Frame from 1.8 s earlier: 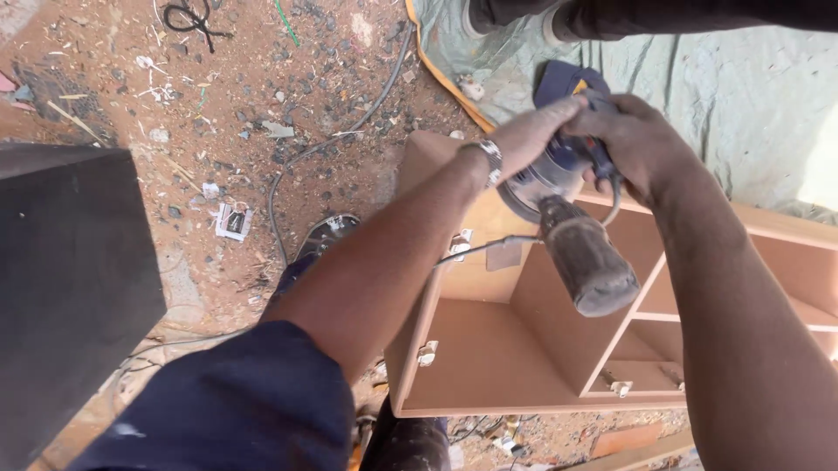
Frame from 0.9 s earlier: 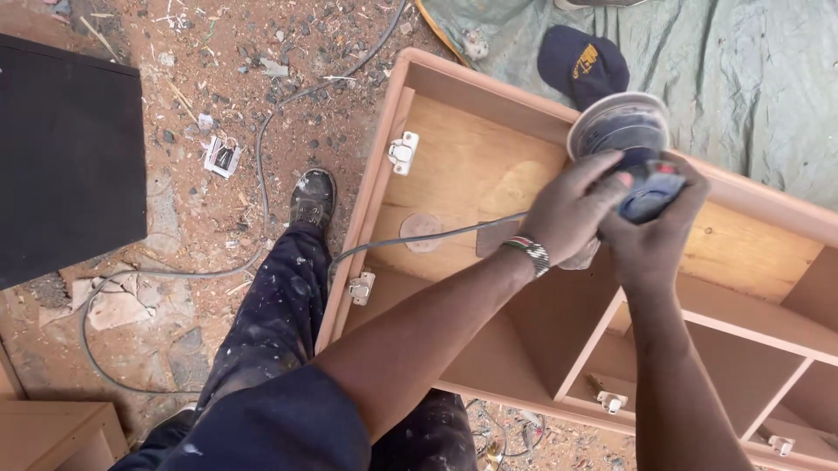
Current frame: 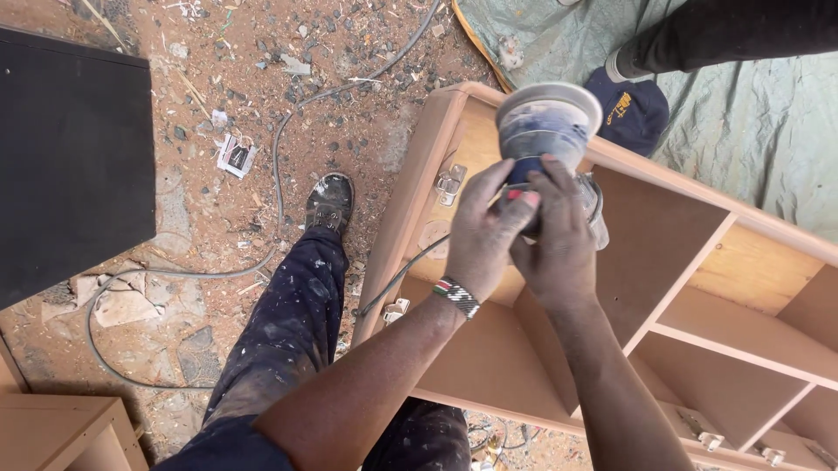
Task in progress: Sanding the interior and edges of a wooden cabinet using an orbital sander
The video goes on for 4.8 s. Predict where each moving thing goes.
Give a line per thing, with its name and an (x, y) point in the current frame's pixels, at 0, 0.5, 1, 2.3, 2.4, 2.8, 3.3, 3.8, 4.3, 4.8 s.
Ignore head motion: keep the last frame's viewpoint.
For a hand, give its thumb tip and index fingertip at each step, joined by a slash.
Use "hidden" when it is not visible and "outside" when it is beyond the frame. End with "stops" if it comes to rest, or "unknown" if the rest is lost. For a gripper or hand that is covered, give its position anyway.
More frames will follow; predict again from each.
blue and grey corded orbital sander: (543, 154) (550, 120) (656, 209) (656, 157) (692, 166) (797, 240) (712, 215) (533, 167) (399, 263) (351, 392)
left hand: (529, 194)/(508, 159) (557, 175)/(544, 122) (635, 233)/(617, 209) (764, 45)/(753, 92) (776, 62)/(759, 114) outside (638, 291)/(601, 255) (433, 249)/(413, 227) (372, 320)/(369, 325) (379, 425)/(391, 425)
right hand: (504, 216)/(528, 175) (510, 169)/(595, 120) (616, 235)/(684, 253) (684, 5)/(694, 28) unknown

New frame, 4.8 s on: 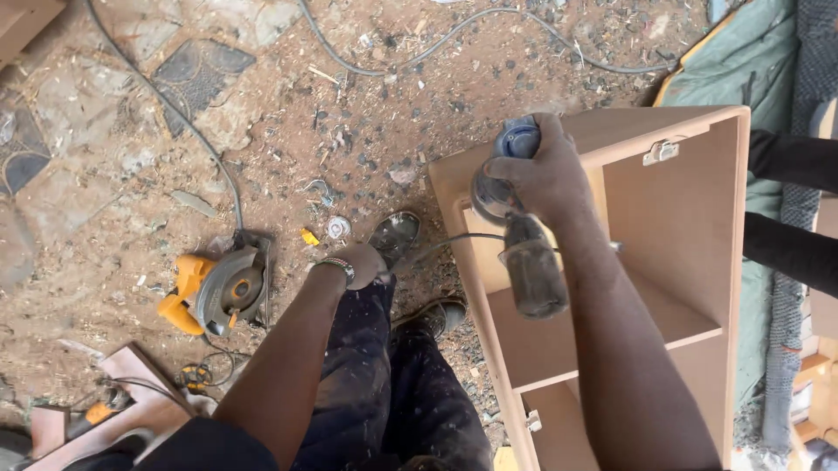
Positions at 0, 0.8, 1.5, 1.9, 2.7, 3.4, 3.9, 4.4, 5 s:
blue and grey corded orbital sander: (513, 196) (486, 304) (526, 452) outside outside outside outside outside outside
left hand: (375, 272)/(380, 281) (441, 278)/(445, 275) outside/(531, 458) outside outside outside outside outside outside
right hand: (497, 172)/(525, 133) (452, 304)/(513, 305) (488, 465)/outside outside outside outside outside outside outside

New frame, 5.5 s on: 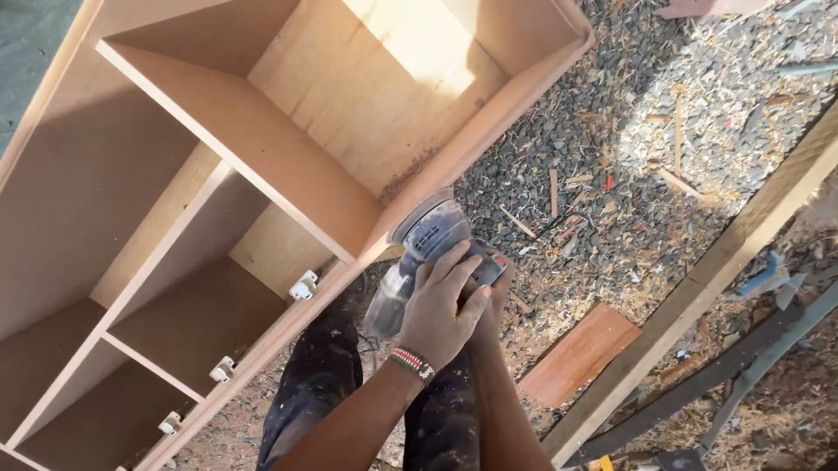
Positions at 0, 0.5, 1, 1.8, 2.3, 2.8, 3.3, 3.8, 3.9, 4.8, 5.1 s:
blue and grey corded orbital sander: (435, 243) (506, 132) (394, 216) (477, 115) (496, 130) (568, 83) (650, 26) outside outside outside outside
left hand: (485, 289)/(478, 255) (518, 165)/(498, 123) (350, 175)/(378, 183) (411, 76)/(438, 96) (437, 97)/(458, 112) (597, 119)/(572, 80) outside outside outside outside outside
right hand: (464, 272)/(484, 251) (504, 164)/(537, 77) (323, 198)/(355, 175) (391, 109)/(428, 85) (438, 119)/(467, 85) (572, 137)/(609, 92) (672, 31)/outside outside outside outside outside

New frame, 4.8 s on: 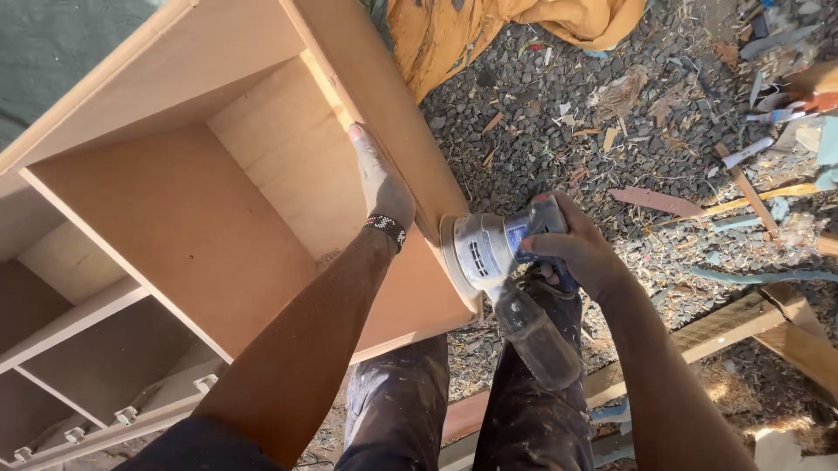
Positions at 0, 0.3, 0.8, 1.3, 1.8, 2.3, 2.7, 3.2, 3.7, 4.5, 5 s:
blue and grey corded orbital sander: (503, 256) (515, 299) (450, 173) (479, 294) (476, 331) (433, 251) (433, 357) (410, 280) (403, 289) (404, 272) (412, 270)
left hand: (359, 114)/(364, 107) (364, 161)/(406, 144) (332, 285)/(361, 256) (596, 284)/(526, 238) (557, 333)/(514, 283) (464, 255)/(431, 217) (409, 336)/(395, 304) (337, 285)/(370, 258) (328, 288)/(368, 255) (328, 255)/(368, 232) (334, 248)/(367, 218)
right hand: (527, 244)/(530, 202) (544, 313)/(544, 269) (478, 186)/(487, 122) (521, 269)/(514, 215) (531, 329)/(505, 291) (479, 232)/(438, 210) (388, 398)/(368, 323) (353, 308)/(366, 265) (342, 333)/(359, 282) (347, 292)/(356, 239) (352, 283)/(365, 246)

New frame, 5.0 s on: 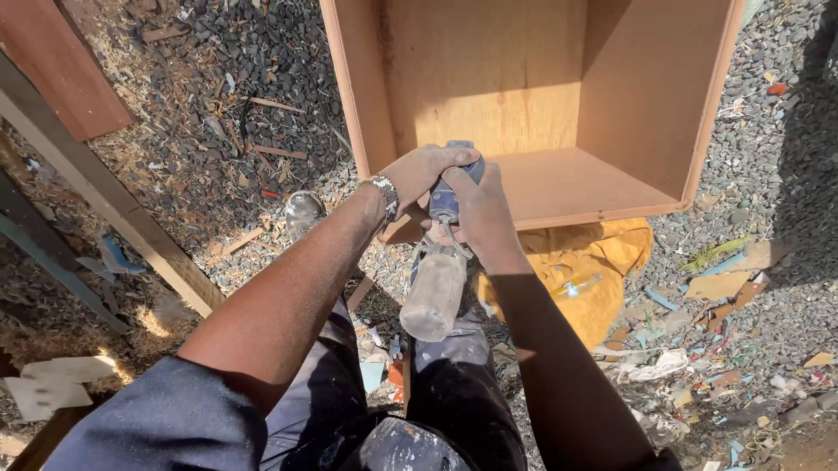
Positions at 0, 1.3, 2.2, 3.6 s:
blue and grey corded orbital sander: (445, 220) (468, 286) (605, 247) (590, 252)
left hand: (496, 173)/(485, 177) (490, 321)/(469, 294) (623, 267)/(594, 259) (610, 274)/(594, 266)
right hand: (456, 170)/(471, 178) (470, 311)/(487, 298) (598, 280)/(623, 276) (578, 284)/(601, 282)

